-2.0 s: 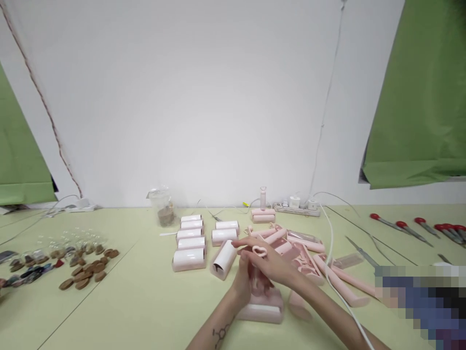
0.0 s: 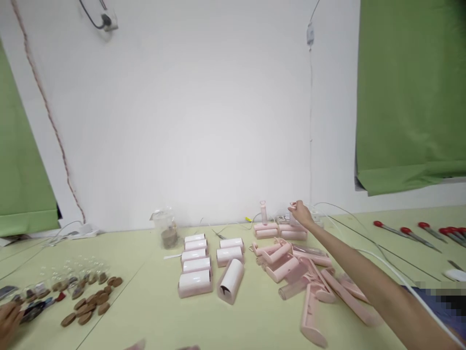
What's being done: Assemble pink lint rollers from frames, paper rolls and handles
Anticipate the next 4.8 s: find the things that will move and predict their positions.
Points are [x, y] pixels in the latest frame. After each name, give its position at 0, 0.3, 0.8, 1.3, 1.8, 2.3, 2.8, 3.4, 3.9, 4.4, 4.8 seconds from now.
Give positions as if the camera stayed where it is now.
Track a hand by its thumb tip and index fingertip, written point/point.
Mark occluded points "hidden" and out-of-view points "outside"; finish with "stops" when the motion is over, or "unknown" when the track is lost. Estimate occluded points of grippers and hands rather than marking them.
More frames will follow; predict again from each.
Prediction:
white paper roll: [232, 278] [234, 274] [244, 280] [259, 284] [279, 263] [276, 273] [274, 293] [270, 295] [258, 276] [258, 278] [256, 275]
translucent pink roller cover: [228, 295] [234, 292] [247, 287] [260, 278] [258, 280] [255, 282] hidden hidden [257, 273] stops
round pink end cap: hidden hidden hidden hidden hidden hidden hidden [251, 264] [240, 259] [238, 262] [236, 263]
round pink end cap: hidden hidden hidden hidden [270, 265] [266, 281] [269, 307] [266, 310] [280, 288] [280, 291] [278, 283]

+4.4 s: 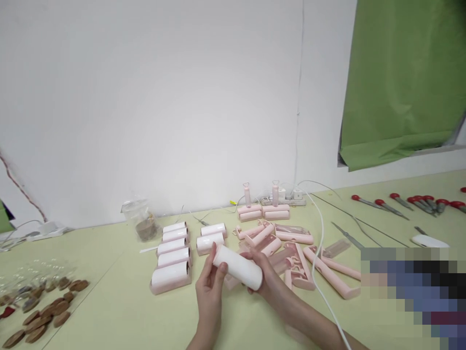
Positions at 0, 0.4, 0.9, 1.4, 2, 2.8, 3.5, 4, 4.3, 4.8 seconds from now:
white paper roll: [238, 266] [236, 264] [225, 262] [222, 260] [226, 261] [217, 274] [248, 297] [267, 309] [259, 304] [255, 318]
pink roller frame: [271, 248] [271, 248] [262, 255] [266, 250] [239, 272] [235, 271] [261, 287] [277, 309] [271, 303] [267, 311]
round pink end cap: [215, 254] [213, 255] [206, 257] [207, 260] hidden hidden hidden hidden hidden hidden
round pink end cap: [260, 280] [258, 272] [245, 268] hidden hidden hidden hidden hidden hidden hidden
left hand: [224, 263]/[214, 246] [208, 248]/[219, 241] [206, 251]/[230, 252] [205, 255]/[221, 251] [228, 288]/[229, 249] [223, 256]/[225, 247] [253, 316]/[246, 255] [264, 318]/[265, 297] [262, 312]/[255, 269] [265, 330]/[261, 298]
right hand: [252, 249]/[241, 258] [242, 265]/[246, 260] [256, 244]/[254, 239] [264, 223]/[258, 234] [244, 287]/[230, 256] [249, 304]/[219, 284] [243, 264]/[250, 273] [240, 272]/[259, 282] [245, 278]/[258, 283] [265, 330]/[269, 302]

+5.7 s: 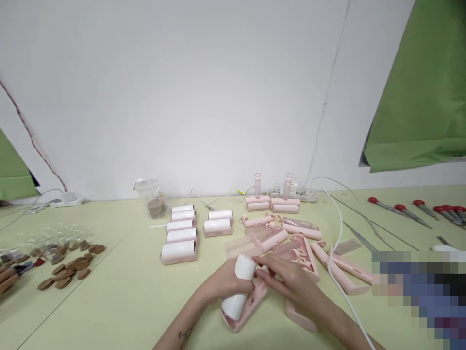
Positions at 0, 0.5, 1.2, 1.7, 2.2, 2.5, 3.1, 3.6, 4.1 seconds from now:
white paper roll: [239, 289] [242, 290] [243, 277] [248, 285] [251, 271] [248, 280] [250, 285] [245, 279] [248, 275]
pink roller frame: [252, 304] [256, 311] [260, 304] [264, 310] [251, 312] [253, 299] [252, 312] [254, 296] [260, 273]
left hand: [252, 291]/[257, 278] [257, 293]/[261, 275] [249, 248]/[246, 254] [255, 254]/[255, 262] [268, 289]/[258, 260] [255, 312]/[252, 270] [252, 329]/[255, 284] [251, 307]/[254, 267] [253, 293]/[247, 246]
right hand: [263, 272]/[252, 261] [261, 270]/[251, 259] [267, 260]/[257, 254] [267, 261]/[260, 252] [265, 266]/[258, 266] [264, 288]/[259, 280] [271, 296]/[267, 299] [262, 283]/[260, 280] [255, 281]/[249, 256]

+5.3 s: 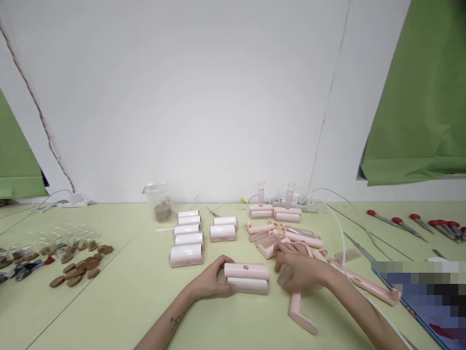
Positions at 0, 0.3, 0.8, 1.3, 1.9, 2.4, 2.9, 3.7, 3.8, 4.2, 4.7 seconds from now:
pink roller frame: [247, 270] [247, 269] [247, 270] [248, 271] [250, 270] [254, 272] stops
translucent pink handle tube: [285, 275] [265, 247] [248, 253] [246, 254] [249, 253] [248, 251] [251, 255] stops
pink handle cap with loop: hidden hidden hidden hidden hidden [278, 209] [250, 231] [248, 231] [248, 231] [247, 232] [250, 234]
left hand: [232, 291]/[235, 268] [233, 291]/[235, 267] [234, 290]/[236, 267] [236, 289]/[235, 265] [251, 253]/[232, 216] [265, 240]/[255, 252] [243, 240]/[256, 253] [232, 238]/[255, 243] [231, 238]/[254, 241] [229, 231]/[252, 245] [249, 233]/[251, 248]
right hand: [286, 278]/[277, 273] [265, 236]/[266, 240] [249, 240]/[252, 242] [244, 247]/[251, 246] [280, 210]/[280, 211] [275, 206]/[274, 207] [248, 236]/[245, 224] [240, 232]/[244, 237] [239, 233]/[244, 238] [233, 235]/[241, 238] [238, 240]/[233, 249]

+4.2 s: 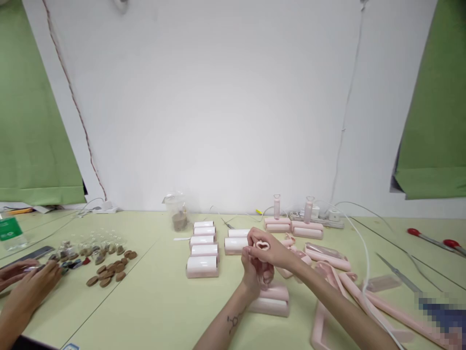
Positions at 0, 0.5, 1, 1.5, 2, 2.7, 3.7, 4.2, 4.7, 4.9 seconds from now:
white paper roll: [269, 305] [269, 301] [265, 301] [251, 219] [253, 225] stops
translucent pink roller cover: [269, 311] [269, 305] [265, 306] [250, 222] [253, 227] stops
pink roller frame: [273, 293] [272, 289] [267, 289] [251, 214] [253, 219] stops
translucent pink handle tube: [265, 274] [266, 272] [264, 270] [255, 203] [253, 207] stops
pink handle cap with loop: [262, 246] [266, 249] [264, 253] [258, 193] [252, 196] stops
white paper roll: [202, 263] [202, 263] [202, 263] [202, 263] [202, 263] [229, 270] [289, 273] [288, 282] [281, 290] [282, 313]
translucent pink roller cover: [202, 273] [202, 273] [202, 273] [202, 273] [202, 273] [230, 275] [261, 251] [265, 261] stops
round pink end cap: hidden hidden hidden hidden hidden hidden hidden hidden [250, 263] [263, 269]
round pink end cap: hidden hidden hidden hidden hidden hidden [278, 274] [276, 290] [270, 305] [276, 338]
left hand: [244, 244]/[268, 261] [264, 248]/[268, 264] [278, 273]/[273, 264] unknown
right hand: [249, 249]/[256, 252] [253, 254]/[248, 263] [261, 266]/[258, 257] [253, 194]/[254, 190] [251, 204]/[254, 198] [271, 276]/[269, 254] [295, 257]/[280, 259] [290, 261]/[271, 262] [284, 267]/[266, 271] [273, 279]/[262, 302]

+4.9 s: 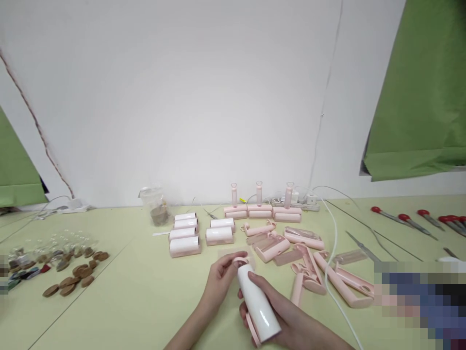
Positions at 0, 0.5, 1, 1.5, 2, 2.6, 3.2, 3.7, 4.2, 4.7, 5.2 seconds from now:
white paper roll: [258, 302] [260, 303] [252, 283] [234, 263] [237, 264] [251, 284] [243, 270] [235, 272] [231, 267] [227, 267] [239, 276]
pink roller frame: [297, 290] [297, 290] [297, 290] [297, 290] [297, 290] [297, 290] [297, 290] [297, 290] [279, 306] [242, 263] [244, 283]
round pink end cap: [241, 261] [246, 266] [234, 255] [215, 246] [222, 254] hidden hidden hidden hidden hidden hidden
round pink end cap: [253, 329] [251, 325] [249, 303] [246, 285] [253, 274] [248, 285] [243, 296] [235, 299] [232, 293] hidden hidden
left hand: [239, 261]/[243, 254] [249, 273]/[252, 258] [240, 267]/[237, 249] [221, 254]/[219, 241] [229, 271]/[227, 254] [250, 309]/[257, 296] [242, 249]/[241, 244] [235, 252]/[236, 248] [231, 247]/[232, 244] [224, 248]/[221, 244] [233, 255]/[231, 247]
right hand: [251, 269]/[239, 293] [249, 267]/[242, 291] [258, 259]/[243, 276] [254, 272]/[244, 266] [260, 265]/[253, 255] [253, 305]/[252, 252] [264, 267]/[259, 235] [285, 260]/[279, 259] [296, 304]/[282, 299] [256, 245]/[252, 245] [254, 262]/[246, 253]

